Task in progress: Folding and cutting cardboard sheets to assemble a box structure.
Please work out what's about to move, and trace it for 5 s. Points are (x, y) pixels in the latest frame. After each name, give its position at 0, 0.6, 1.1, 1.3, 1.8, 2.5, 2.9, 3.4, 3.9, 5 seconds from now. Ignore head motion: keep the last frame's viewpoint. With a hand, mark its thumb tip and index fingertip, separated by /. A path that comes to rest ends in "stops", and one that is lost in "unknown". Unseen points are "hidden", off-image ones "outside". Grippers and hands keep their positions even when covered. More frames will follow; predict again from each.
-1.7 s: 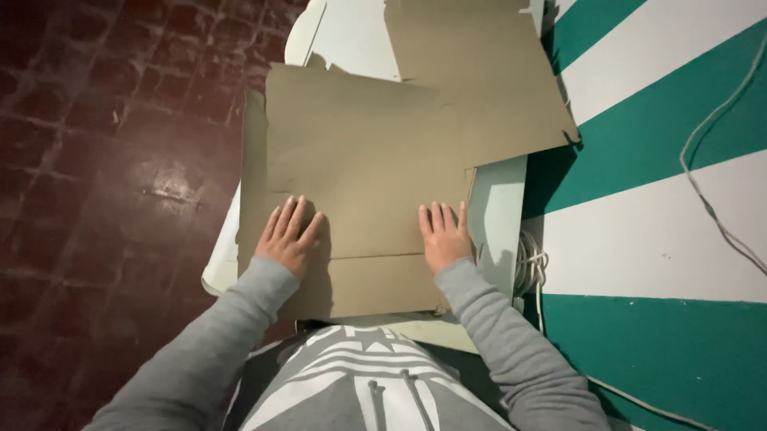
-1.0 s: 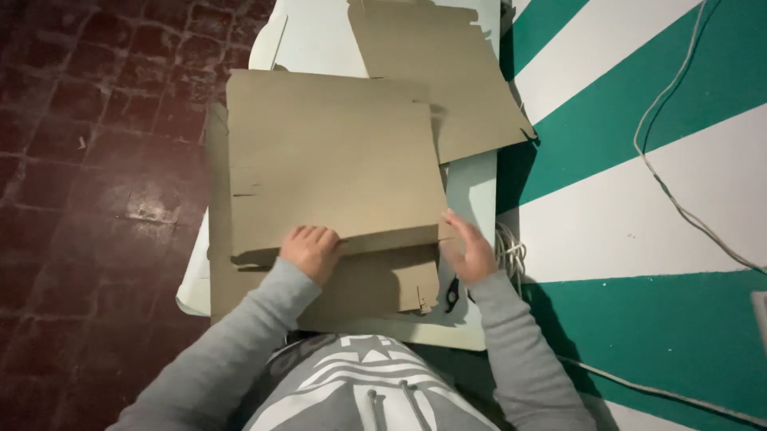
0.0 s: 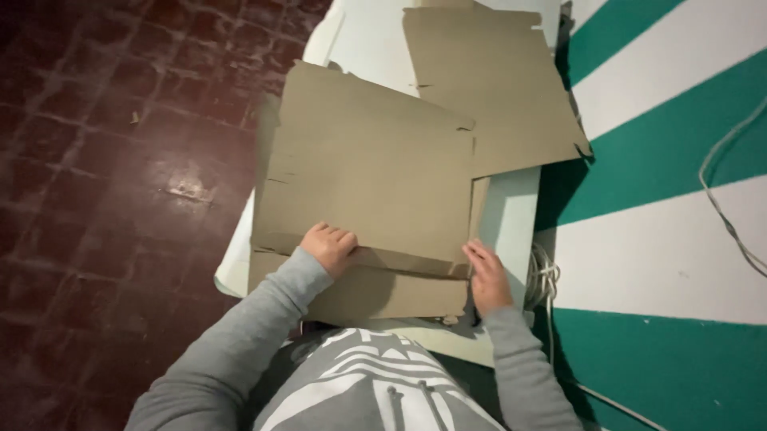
brown cardboard sheet with creases and side slits: (369, 175) (396, 209) (406, 205) stops
left hand: (362, 253)/(349, 248) (349, 263)/(323, 241) (335, 211)/(315, 192) (329, 195)/(292, 158) (382, 237)/(375, 195) (378, 238)/(364, 195) (378, 237)/(363, 194) (385, 248)/(361, 195) (383, 246)/(361, 192) (386, 257)/(365, 194)
right hand: (476, 269)/(464, 248) (526, 274)/(525, 261) (521, 238)/(519, 223) (506, 223)/(505, 206) (492, 221)/(490, 206) (491, 219)/(492, 209) (492, 217)/(492, 207) (484, 216)/(514, 192) (500, 224)/(536, 213) (396, 282)/(401, 250)

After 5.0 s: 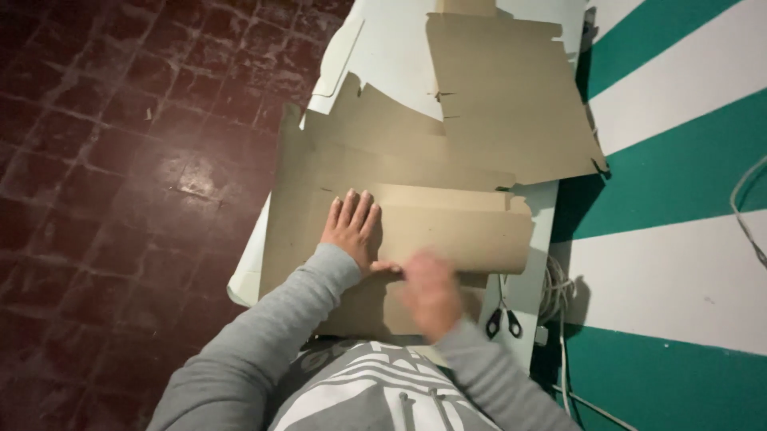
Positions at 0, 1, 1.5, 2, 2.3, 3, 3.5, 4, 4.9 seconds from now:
left hand: (394, 266)/(374, 201) (372, 262)/(360, 205) (346, 254)/(336, 204) (363, 255)/(361, 215) (389, 268)/(381, 219) (388, 271)/(382, 220) (364, 263)/(360, 222) (332, 259)/(311, 210) (330, 255)/(303, 197)
right hand: (403, 290)/(410, 259) (435, 305)/(470, 269) (431, 300)/(465, 265) (488, 262)/(514, 248) (450, 275)/(465, 250) (429, 305)/(476, 271) (437, 302)/(485, 270) (471, 288)/(511, 262) (544, 245)/(537, 240)

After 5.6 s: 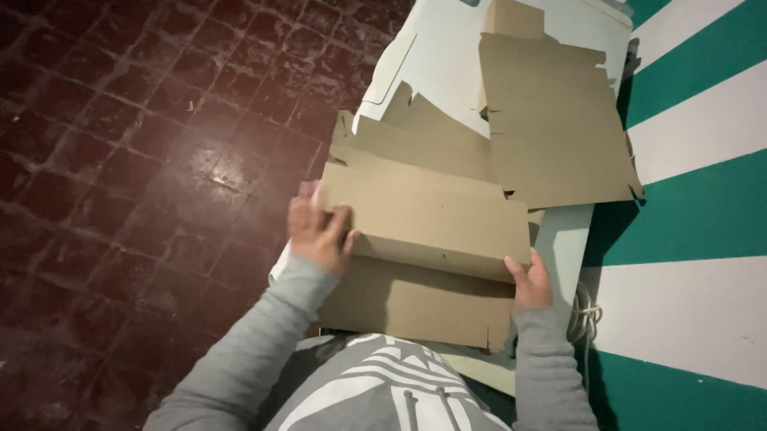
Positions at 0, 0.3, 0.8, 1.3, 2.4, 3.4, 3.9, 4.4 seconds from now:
left hand: (357, 234)/(345, 207) (387, 242)/(381, 208) (390, 248)/(384, 210) (391, 248)/(384, 210) (393, 251)/(390, 215) (394, 253)/(392, 216) (393, 251)/(391, 214) (393, 250)/(385, 208)
right hand: (509, 259)/(512, 243) (501, 254)/(506, 243) (512, 258)/(510, 254) (513, 260)/(511, 256) (516, 262)/(512, 258) (519, 270)/(516, 262) (522, 269)/(517, 261) (523, 260)/(518, 253)

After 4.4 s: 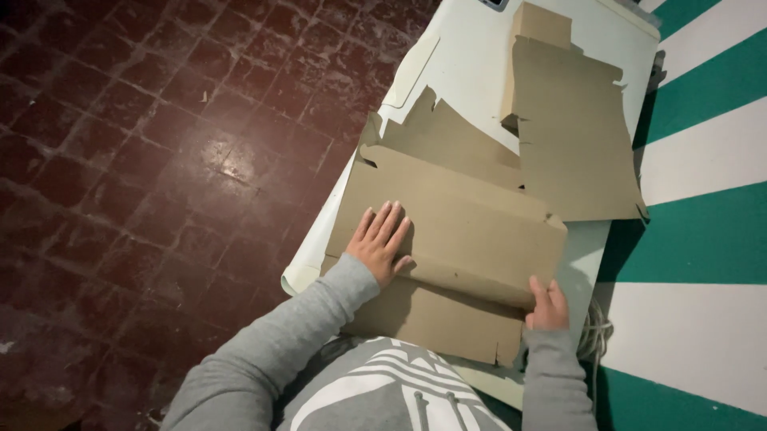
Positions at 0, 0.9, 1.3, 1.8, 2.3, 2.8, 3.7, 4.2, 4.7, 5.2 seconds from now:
brown cardboard sheet with creases and side slits: (451, 232) (445, 229) (445, 229) (443, 230) (442, 226) (438, 226) stops
left hand: (409, 258)/(404, 216) (408, 253)/(397, 210) (408, 253)/(394, 210) (407, 252)/(392, 209) (403, 255)/(389, 208) (401, 262)/(388, 210) (389, 258)/(384, 215) (354, 241)/(365, 219) (393, 252)/(402, 224) (365, 248)/(376, 218)
right hand: (538, 277)/(532, 269) (531, 266)/(525, 259) (531, 264)/(526, 257) (528, 264)/(523, 257) (396, 311)/(414, 272) (392, 313)/(413, 278) (475, 321)/(505, 299) (476, 316)/(506, 296) (396, 298)/(406, 264) (450, 312)/(480, 286)

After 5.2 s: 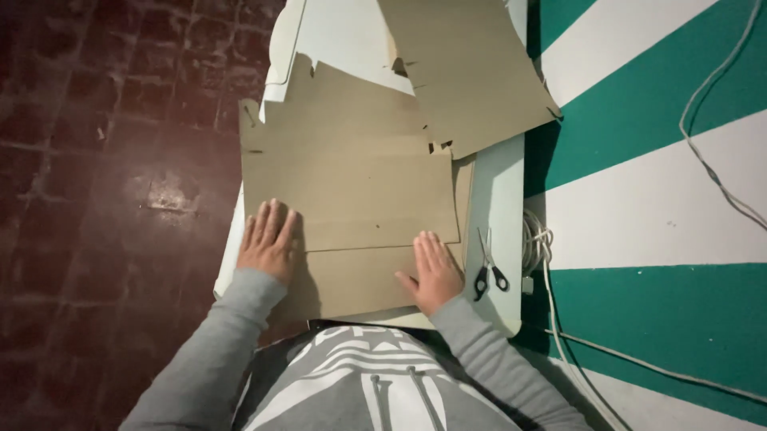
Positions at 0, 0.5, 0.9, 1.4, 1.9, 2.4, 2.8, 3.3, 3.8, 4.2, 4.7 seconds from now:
brown cardboard sheet with creases and side slits: (352, 192) (351, 193) (355, 187) (354, 189) (362, 192) (365, 202) (366, 208) (383, 219) (382, 235) (382, 216) (374, 200)
left hand: (293, 243)/(292, 209) (269, 245)/(251, 213) (255, 245)/(233, 216) (269, 256)/(239, 219) (268, 254)/(242, 220) (270, 242)/(245, 208) (329, 241)/(320, 204) (339, 260)/(334, 221) (277, 258)/(246, 221) (283, 249)/(258, 212) (327, 241)/(312, 203)
right hand: (398, 274)/(418, 239) (418, 272)/(446, 238) (441, 253)/(468, 223) (455, 244)/(473, 221) (459, 245)/(471, 235) (453, 230)/(471, 239) (453, 235)/(462, 239) (476, 256)/(470, 242) (493, 266)/(478, 260) (480, 254)/(477, 250) (468, 221)/(466, 214)

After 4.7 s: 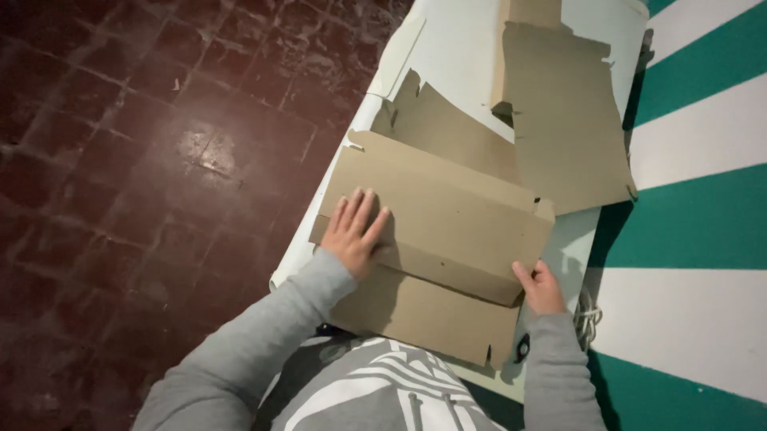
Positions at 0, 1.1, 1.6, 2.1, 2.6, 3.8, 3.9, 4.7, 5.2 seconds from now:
brown cardboard sheet with creases and side slits: (436, 220) (442, 230) (441, 232) (443, 233) (444, 235) (441, 229) (440, 226) (436, 224) (431, 225)
left hand: (385, 248)/(384, 208) (392, 248)/(391, 209) (393, 246)/(392, 208) (395, 248)/(397, 212) (393, 249)/(399, 217) (397, 251)/(397, 209) (397, 253)/(396, 209) (391, 257)/(392, 205) (389, 257)/(390, 204)
right hand: (518, 266)/(516, 259) (519, 279)/(514, 272) (519, 279)/(514, 273) (521, 281)/(516, 275) (524, 282)/(520, 278) (523, 277)/(519, 269) (527, 275)/(523, 268) (375, 297)/(403, 253) (429, 317)/(457, 289)

